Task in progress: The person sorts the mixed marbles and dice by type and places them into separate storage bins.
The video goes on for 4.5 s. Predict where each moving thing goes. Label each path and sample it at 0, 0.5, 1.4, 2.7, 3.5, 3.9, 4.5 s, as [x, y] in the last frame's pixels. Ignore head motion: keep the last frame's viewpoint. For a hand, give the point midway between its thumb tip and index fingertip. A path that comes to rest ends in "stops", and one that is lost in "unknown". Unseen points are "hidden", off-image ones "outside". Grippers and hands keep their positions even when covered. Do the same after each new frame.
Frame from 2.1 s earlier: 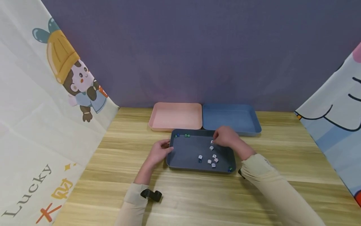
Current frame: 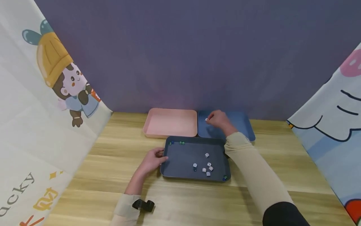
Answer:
white die: [207, 155] [207, 155] [207, 155] [207, 155] [207, 154] [207, 146] [207, 124]
right hand: [210, 120] [207, 115] [210, 114] [209, 159] [211, 156] [209, 149] [208, 126]

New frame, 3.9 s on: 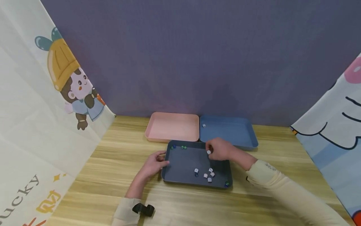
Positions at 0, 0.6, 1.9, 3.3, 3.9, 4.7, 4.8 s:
white die: [209, 152] [210, 129] [210, 126] stops
right hand: [211, 155] [211, 131] [210, 119] [198, 159] [198, 172] [198, 168] [199, 167]

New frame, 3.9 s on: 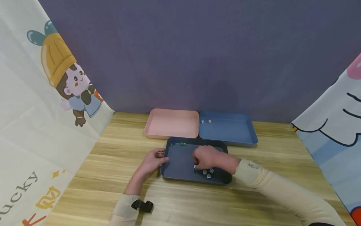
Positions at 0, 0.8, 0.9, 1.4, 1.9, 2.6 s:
white die: [196, 167] [195, 162] [196, 160] [200, 145] [210, 123] [214, 117]
right hand: [198, 168] [198, 164] [199, 162] [202, 147] [212, 124] [216, 117]

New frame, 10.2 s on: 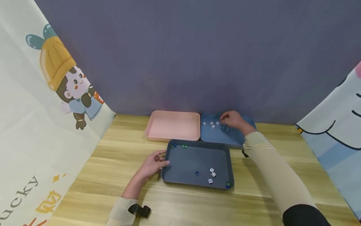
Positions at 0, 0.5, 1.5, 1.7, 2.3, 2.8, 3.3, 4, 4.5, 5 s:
white die: [212, 170] [212, 170] [212, 170] [212, 170] [211, 157] [209, 150] [211, 130] [216, 115] stops
left hand: [168, 158] [169, 151] stops
right hand: [222, 121] [217, 123] [216, 159] [214, 160] [213, 161] [211, 154] [212, 134] [217, 118] [221, 113] [222, 113]

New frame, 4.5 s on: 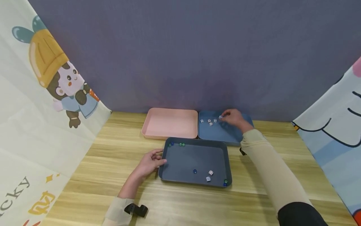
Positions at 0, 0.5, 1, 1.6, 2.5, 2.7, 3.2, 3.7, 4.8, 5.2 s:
white die: [211, 173] [211, 173] [211, 173] [211, 173] [211, 173] [210, 172] [208, 165] [212, 147] [223, 117] [224, 116]
right hand: [223, 118] [224, 118] [221, 119] [210, 143] [213, 174] [212, 175] [211, 167] [215, 148] [226, 118] [228, 117]

